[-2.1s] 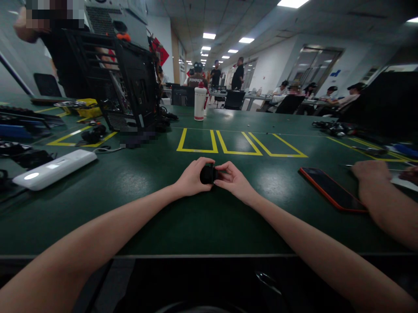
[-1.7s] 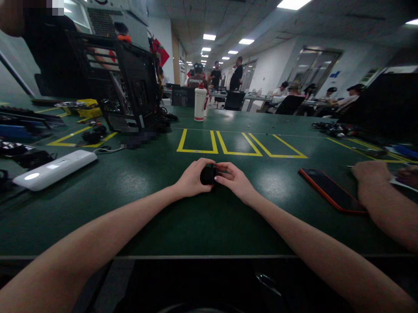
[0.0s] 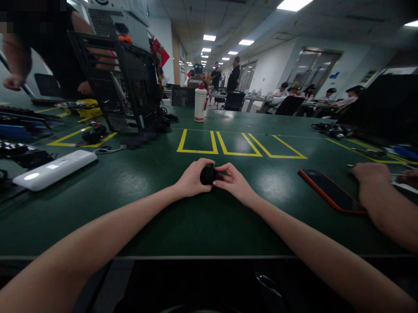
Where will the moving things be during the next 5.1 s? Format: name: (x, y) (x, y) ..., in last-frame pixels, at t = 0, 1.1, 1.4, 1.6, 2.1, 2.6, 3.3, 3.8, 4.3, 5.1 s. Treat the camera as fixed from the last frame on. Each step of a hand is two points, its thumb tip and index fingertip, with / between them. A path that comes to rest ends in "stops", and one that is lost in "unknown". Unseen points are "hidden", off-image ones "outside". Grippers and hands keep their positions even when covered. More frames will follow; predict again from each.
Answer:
small black camera-like device: (208, 175) (208, 174) (213, 176) (214, 177) (211, 181) (165, 166) (118, 154) (118, 134) (117, 143) (84, 182)
left hand: (212, 186)/(216, 164) (211, 183)/(213, 162) (215, 185)/(216, 165) (215, 188)/(219, 167) (218, 194)/(222, 177) (171, 172)/(173, 161) (124, 158)/(126, 149) (125, 136)/(121, 129) (122, 137)/(122, 138) (92, 185)/(96, 177)
right hand: (215, 183)/(218, 172) (216, 184)/(218, 171) (219, 185)/(216, 172) (218, 185)/(214, 172) (217, 186)/(219, 167) (215, 185)/(213, 176) (214, 187)/(211, 182) (215, 185)/(212, 183) (213, 186)/(210, 184) (214, 190)/(209, 187)

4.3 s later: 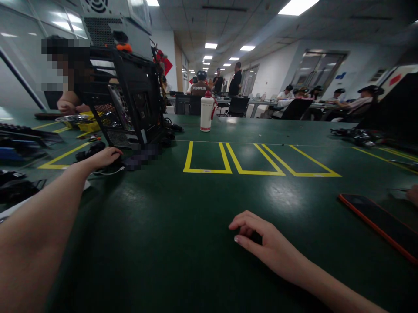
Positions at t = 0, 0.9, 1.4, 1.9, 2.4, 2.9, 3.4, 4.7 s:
small black camera-like device: (115, 163) (63, 229) (59, 233) stops
small black camera-like device: (84, 156) (84, 156) (93, 151) (146, 176) (237, 219) (236, 223) (235, 226) (232, 226)
left hand: (120, 156)/(121, 156) (73, 235)/(81, 220) (102, 156)/(95, 144) unknown
right hand: (238, 238)/(231, 232) (240, 248)/(231, 239) (238, 244)/(230, 236) (239, 242)/(230, 235) (249, 220)/(241, 212) (245, 221)/(240, 217) (245, 230)/(242, 223) (240, 244)/(237, 228)

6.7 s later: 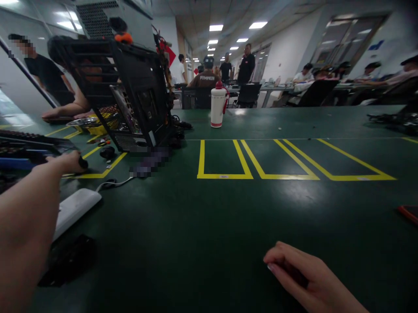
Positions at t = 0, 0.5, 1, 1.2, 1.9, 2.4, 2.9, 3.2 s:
small black camera-like device: (69, 260) (69, 260) (69, 260) (69, 260) (257, 253) (251, 250) (251, 247) (252, 247)

